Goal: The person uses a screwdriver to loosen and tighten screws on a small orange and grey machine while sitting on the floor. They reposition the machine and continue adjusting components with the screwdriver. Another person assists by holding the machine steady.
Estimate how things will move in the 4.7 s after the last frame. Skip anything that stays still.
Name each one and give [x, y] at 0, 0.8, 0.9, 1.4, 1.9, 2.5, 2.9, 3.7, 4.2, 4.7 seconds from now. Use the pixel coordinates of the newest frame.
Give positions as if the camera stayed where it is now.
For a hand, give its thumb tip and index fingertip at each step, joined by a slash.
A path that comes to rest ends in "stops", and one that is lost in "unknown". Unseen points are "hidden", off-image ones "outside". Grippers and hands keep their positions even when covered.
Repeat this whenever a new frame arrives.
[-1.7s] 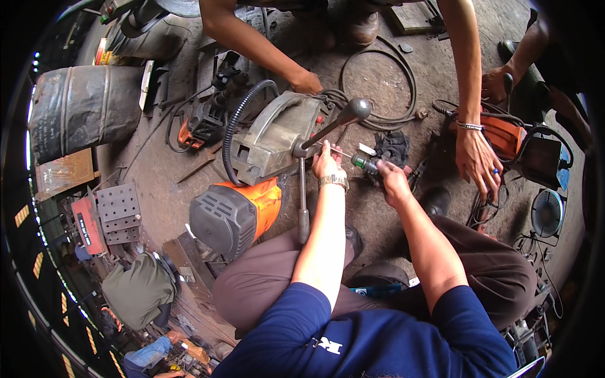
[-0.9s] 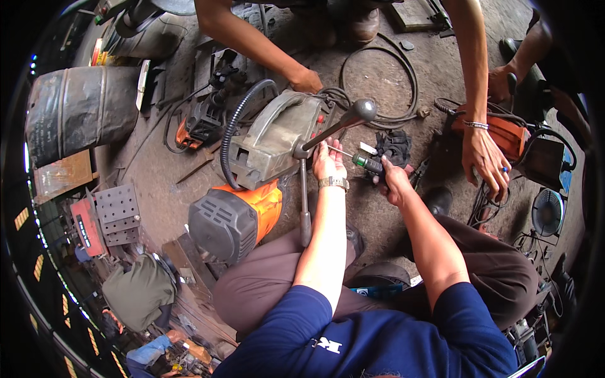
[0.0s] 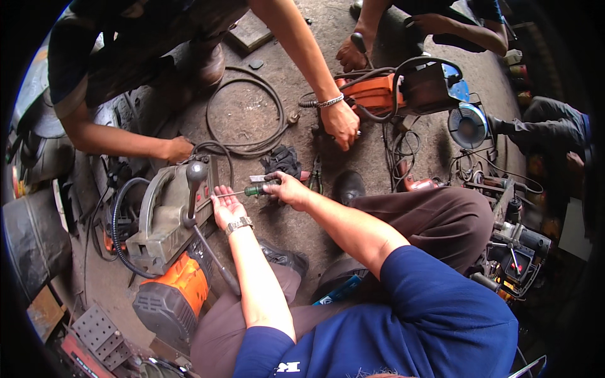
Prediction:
green and black screwdriver: [251, 191] [256, 199] [272, 194] [348, 206] [341, 204] [338, 203] [352, 202] [369, 221] [264, 270] [226, 267]
orange and grey drill machine: [170, 241] [170, 241] [170, 241] [170, 241] [170, 241] [170, 241] [170, 241] [170, 241] [170, 263] [171, 245]
left hand: [210, 197]/[214, 190] [228, 195]/[232, 188] [244, 186]/[250, 182] [184, 186]/[193, 180] [98, 258]/[100, 248] [107, 256]/[113, 249] unknown
right hand: [264, 184]/[264, 185] [263, 194]/[270, 200] [282, 200]/[288, 190] [377, 223]/[363, 195] [372, 205]/[356, 189] [370, 203]/[357, 188] [383, 207]/[372, 192] [390, 225]/[385, 209] [271, 287]/[258, 271] [224, 281]/[209, 265]

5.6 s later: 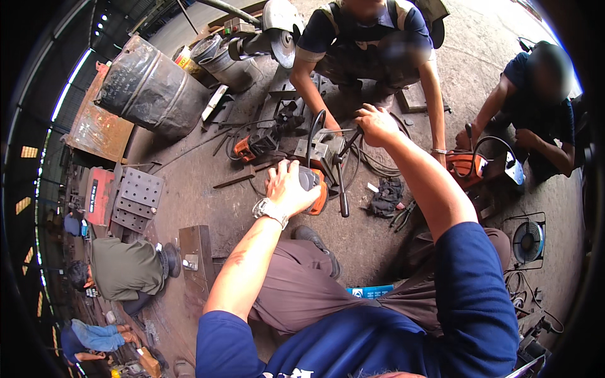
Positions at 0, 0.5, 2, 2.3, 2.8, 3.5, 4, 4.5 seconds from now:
green and black screwdriver: [348, 129] [355, 146] [233, 162] [238, 157] [310, 194] [404, 243] [396, 249] [314, 228]
orange and grey drill machine: [312, 170] [312, 167] [329, 161] [334, 157] [330, 154] stops
small metal plate with fitting: [190, 262] [190, 262] [190, 262] [190, 262] [190, 262] [195, 259] [192, 264] [189, 223]
left hand: [314, 189]/[293, 161] [289, 185]/[284, 150] [346, 126]/[319, 97] [355, 129]/[336, 96] [373, 174]/[348, 136] [203, 263]/[192, 265] [197, 262]/[194, 263] [190, 237]/[192, 227]
right hand: [367, 130]/[357, 121] [376, 158]/[376, 154] [249, 199]/[253, 187] [247, 190]/[250, 183] [336, 240]/[329, 230] [407, 259]/[410, 245] [406, 259]/[406, 248] [314, 247]/[303, 227]

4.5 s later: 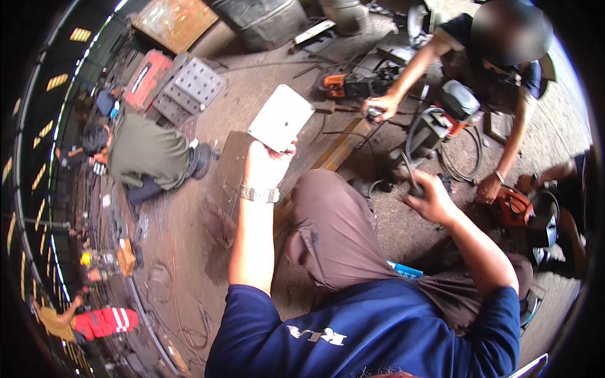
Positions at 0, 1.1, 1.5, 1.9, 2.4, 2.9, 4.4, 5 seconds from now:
green and black screwdriver: [413, 181] [431, 214] [420, 203] [416, 199] [415, 194] [413, 189] [409, 183] [412, 196]
small metal plate with fitting: [281, 118] [439, 195] [423, 187] [417, 183] [415, 182] [412, 178] [409, 178] hidden
left hand: [272, 134]/[278, 125] [431, 188]/[424, 184] [412, 191]/[404, 186] [397, 196]/[395, 192] [398, 190]/[397, 189] [396, 188]/[399, 190] [395, 185]/[399, 188] [400, 186]/[399, 188]
right hand: [404, 200]/[403, 176] [436, 200]/[436, 193] [418, 194]/[420, 190] [413, 192]/[414, 188] [407, 192]/[410, 186] [406, 186]/[406, 183] [399, 180]/[401, 180] [408, 193]/[408, 190]

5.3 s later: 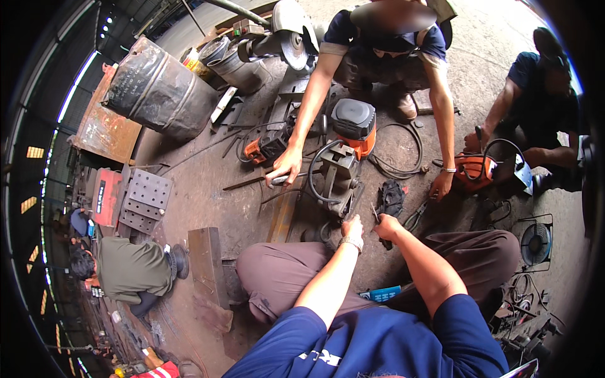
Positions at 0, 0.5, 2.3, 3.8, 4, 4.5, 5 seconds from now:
green and black screwdriver: [380, 227] [385, 211] hidden hidden [529, 293] [372, 221] [359, 219]
left hand: [358, 215]/[357, 218] [376, 219]/[382, 196] unknown
right hand: [376, 226]/[379, 219] [383, 226]/[389, 205] unknown

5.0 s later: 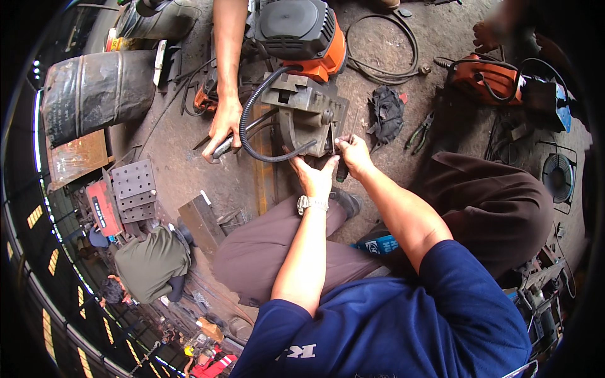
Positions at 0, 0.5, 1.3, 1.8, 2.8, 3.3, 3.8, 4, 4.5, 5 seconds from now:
green and black screwdriver: [348, 146] [359, 141] [353, 146] [349, 138] [353, 143] [344, 144] [343, 144] [344, 146] [345, 139] [346, 147]
left hand: [335, 157]/[288, 146] [337, 155]/[330, 156] [328, 150]/[332, 150] [335, 154]/[334, 153] [341, 157]/[337, 156] [326, 152]/[317, 159] [327, 149]/[317, 152] stops
right hand: [336, 140]/[337, 140] [346, 137]/[346, 139] [340, 139]/[341, 141] [334, 141]/[336, 143] [341, 142]/[342, 144] [332, 140]/[333, 137] [331, 139]/[329, 132] [331, 140]/[329, 133] [332, 141]/[334, 131] [334, 140]/[335, 128]

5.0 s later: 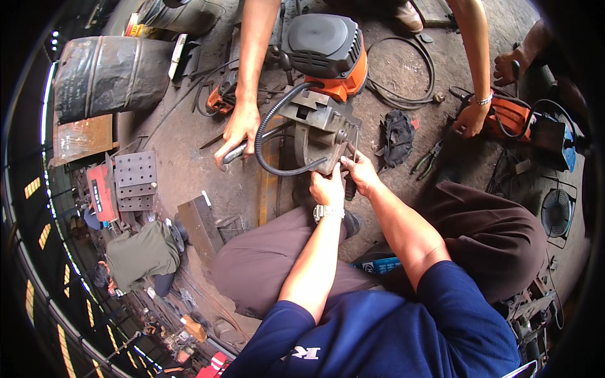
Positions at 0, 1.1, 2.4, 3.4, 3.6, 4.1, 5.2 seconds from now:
green and black screwdriver: [354, 166] hidden hidden [392, 169] [387, 172] hidden [385, 160]
small dark bolt: hidden hidden [202, 221] [169, 255] [159, 270] hidden hidden
left hand: [338, 164]/[322, 167] [306, 181]/[298, 170] [203, 220]/[201, 219] [168, 258]/[167, 255] [159, 274]/[158, 272] [105, 264]/[103, 258] [93, 255]/[93, 248]
right hand: [342, 158]/[345, 146] [369, 175]/[369, 178] [394, 199]/[395, 185] [397, 190]/[395, 177] [392, 187]/[390, 173] [400, 179]/[403, 176] [385, 172]/[387, 174]

